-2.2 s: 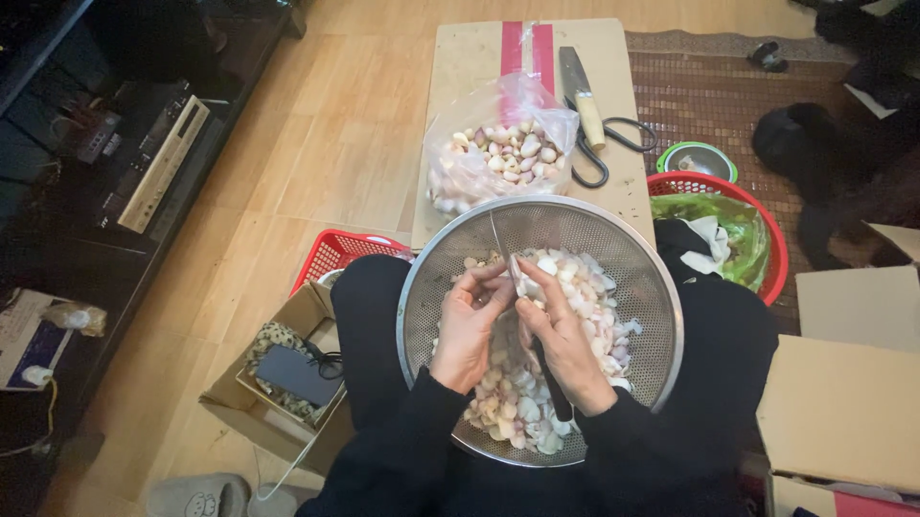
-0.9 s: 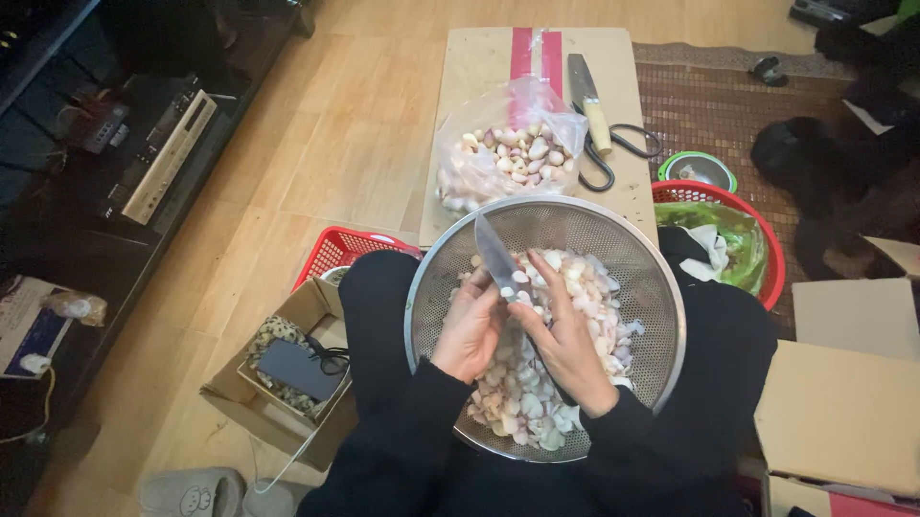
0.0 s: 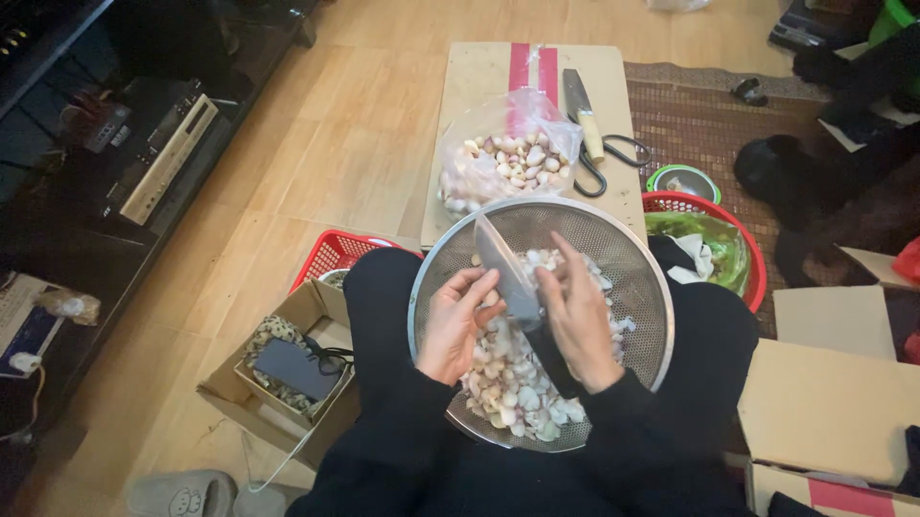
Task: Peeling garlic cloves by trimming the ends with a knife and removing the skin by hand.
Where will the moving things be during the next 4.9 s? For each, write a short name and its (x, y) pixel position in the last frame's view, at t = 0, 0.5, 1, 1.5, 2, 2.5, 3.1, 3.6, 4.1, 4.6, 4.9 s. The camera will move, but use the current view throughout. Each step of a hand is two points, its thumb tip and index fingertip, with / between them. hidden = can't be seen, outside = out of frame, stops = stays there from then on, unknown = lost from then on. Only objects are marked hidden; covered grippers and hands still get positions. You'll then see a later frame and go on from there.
black-handled knife: (517, 294) (536, 283) (516, 289) (519, 286) (522, 289) (524, 292) (520, 290) (519, 288) stops
peeled garlic clove: (490, 297) (501, 274) (511, 270) (508, 286) (505, 288) (505, 289) (503, 292) (509, 294) stops
left hand: (495, 271)/(492, 272) (491, 267)/(494, 244) (509, 274)/(506, 253) (508, 277)/(507, 260) (512, 283)/(510, 265) (517, 284)/(512, 273) (514, 289)/(508, 281) (517, 292)/(512, 283) (520, 297)/(513, 290) (515, 287)/(510, 279) (518, 296)/(513, 288)
right hand: (537, 268)/(553, 230) (522, 304)/(534, 261) (530, 311)/(524, 265) (526, 314)/(528, 267) (523, 318)/(530, 267) (521, 316)/(528, 268) (518, 320)/(528, 273) (525, 312)/(533, 265) (523, 310)/(525, 276) (516, 317)/(521, 273) (522, 309)/(529, 277)

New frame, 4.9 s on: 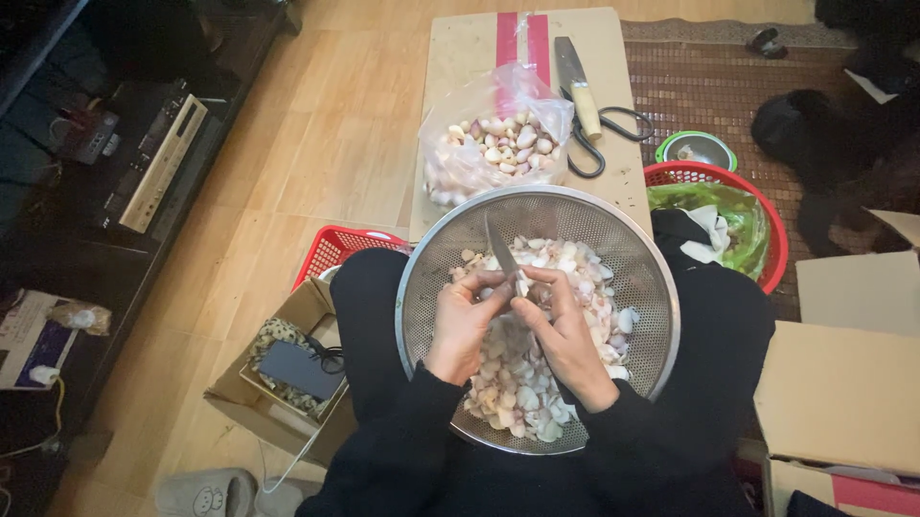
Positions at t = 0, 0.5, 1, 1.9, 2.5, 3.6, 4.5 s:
black-handled knife: (513, 274) (551, 309) (499, 292) (501, 283) (504, 282) (502, 279) (500, 275)
peeled garlic clove: (509, 284) (486, 268) (479, 281) (488, 280) stops
left hand: (511, 286)/(507, 278) (494, 273)/(489, 232) (500, 268)/(491, 250) (502, 277)/(492, 265) (505, 276)/(495, 264) stops
right hand: (513, 301)/(519, 267) (546, 281)/(549, 248) (500, 321)/(511, 257) (503, 313)/(508, 261) (503, 305)/(509, 249) (508, 307)/(513, 260) (506, 303)/(508, 260)

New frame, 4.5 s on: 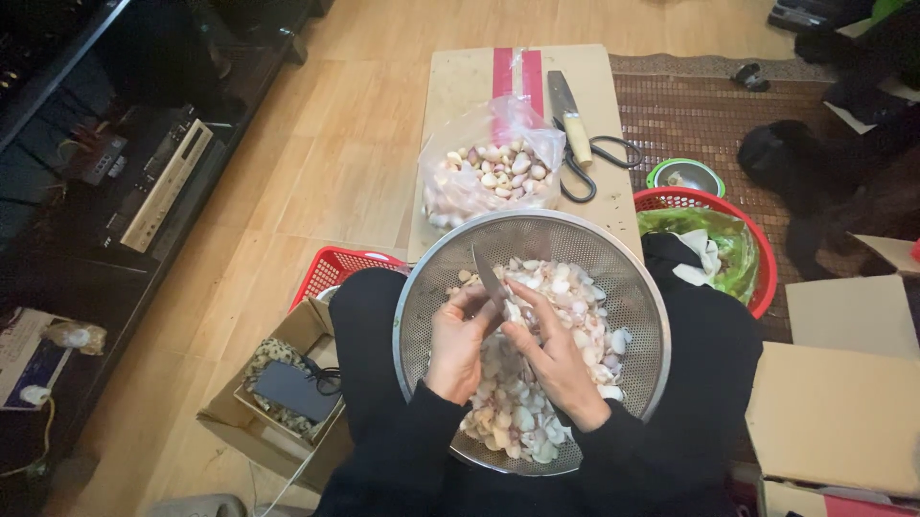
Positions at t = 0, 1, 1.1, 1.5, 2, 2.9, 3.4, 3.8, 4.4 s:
black-handled knife: (497, 297) (490, 313) (500, 322) (494, 307) (544, 285) (550, 289) (544, 294) (542, 289) (548, 282)
handful of garlic cloves: hidden hidden hidden hidden hidden hidden (526, 163) (496, 116) (488, 171)
left hand: (505, 297)/(498, 287) (462, 285)/(480, 292) (458, 280)/(479, 285) (453, 268)/(476, 268) (492, 279)/(510, 243) (528, 181)/(527, 179) (524, 181)/(529, 164) (498, 108)/(500, 100) (475, 159)/(487, 142)
right hand: (503, 325)/(505, 282) (488, 319)/(503, 272) (512, 294)/(519, 262) (508, 322)/(523, 272) (540, 320)/(526, 276) (554, 323)/(527, 284) (546, 323)/(523, 286) (544, 319)/(520, 283) (546, 314)/(524, 275)

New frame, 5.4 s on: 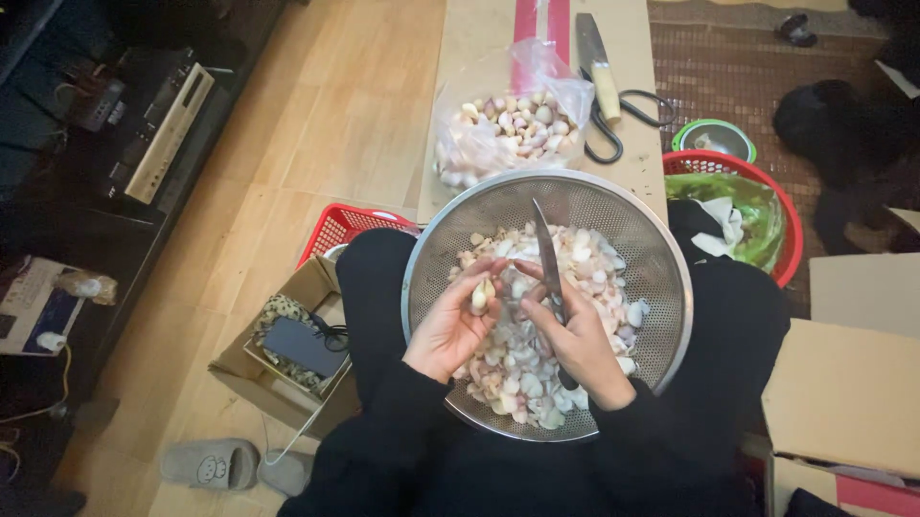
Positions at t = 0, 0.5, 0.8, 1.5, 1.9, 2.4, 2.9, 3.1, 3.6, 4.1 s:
black-handled knife: (552, 280) (553, 282) (568, 276) (509, 285) (508, 284) (509, 279) stops
handful of garlic cloves: (482, 294) (492, 303) (500, 311) (482, 292) (483, 293) (488, 293) stops
left hand: (483, 275)/(487, 258) (506, 279)/(502, 281) (519, 290)/(518, 287) (496, 270)/(491, 261) (498, 271)/(493, 266) (505, 274)/(498, 268) (516, 280)/(509, 275) stops

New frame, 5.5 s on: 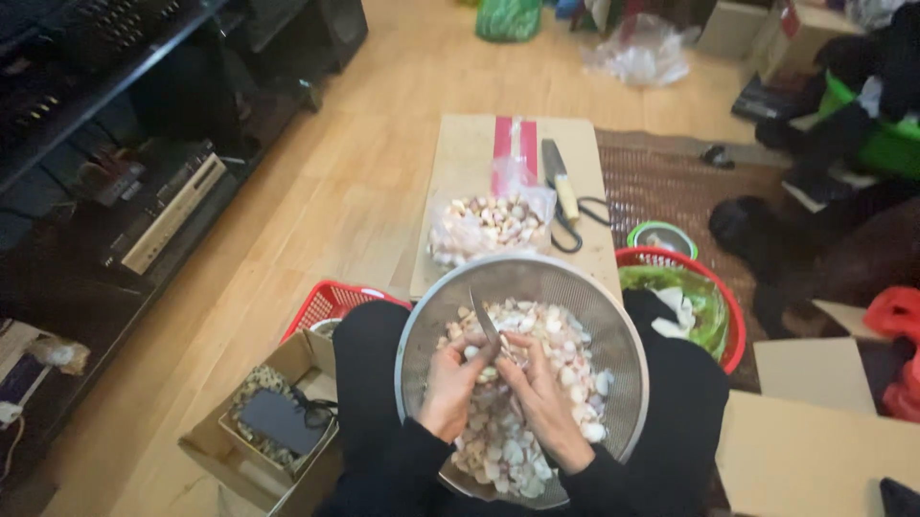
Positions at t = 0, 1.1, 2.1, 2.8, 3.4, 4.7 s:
black-handled knife: (493, 339) (537, 411) (504, 378) stops
handful of garlic cloves: (479, 360) (496, 371) (478, 375) stops
left hand: (493, 348)/(493, 347) (490, 368)/(489, 350) (501, 372)/(493, 355) (500, 368)/(489, 352) (503, 368)/(492, 355) (507, 374)/(496, 366)
right hand: (505, 364)/(503, 337) (540, 376)/(532, 349) (508, 398)/(513, 357) (507, 394)/(520, 359) (517, 410)/(523, 371) (515, 406)/(517, 369)

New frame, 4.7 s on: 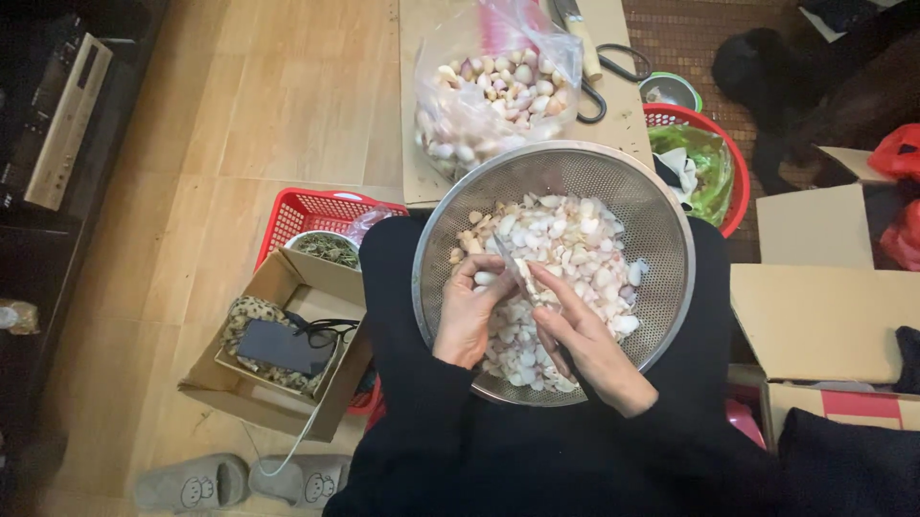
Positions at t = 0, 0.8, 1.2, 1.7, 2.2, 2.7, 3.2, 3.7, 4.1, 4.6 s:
black-handled knife: (522, 286) (528, 278) (542, 284) (523, 283) (522, 284) (532, 278) (518, 280) (533, 274) (515, 279) (519, 275)
handful of garlic cloves: (486, 279) (489, 283) (500, 289) (488, 282) (487, 280) (497, 288) (489, 283) (502, 292) (487, 282) (495, 288)
left hand: (517, 273)/(503, 264) (516, 273)/(506, 268) (531, 285)/(523, 275) (520, 273)/(509, 264) (515, 270)/(505, 262) (530, 281)/(522, 278) (516, 275)/(507, 271) (532, 285)/(528, 281) (512, 275)/(505, 270) (520, 283)/(517, 278)
right hand: (538, 308)/(531, 267) (543, 304)/(529, 265) (547, 290)/(534, 262) (540, 302)/(528, 262) (539, 303)/(528, 263) (542, 286)/(534, 262) (535, 301)/(527, 257) (547, 285)/(541, 265) (533, 301)/(523, 259) (535, 296)/(531, 265)

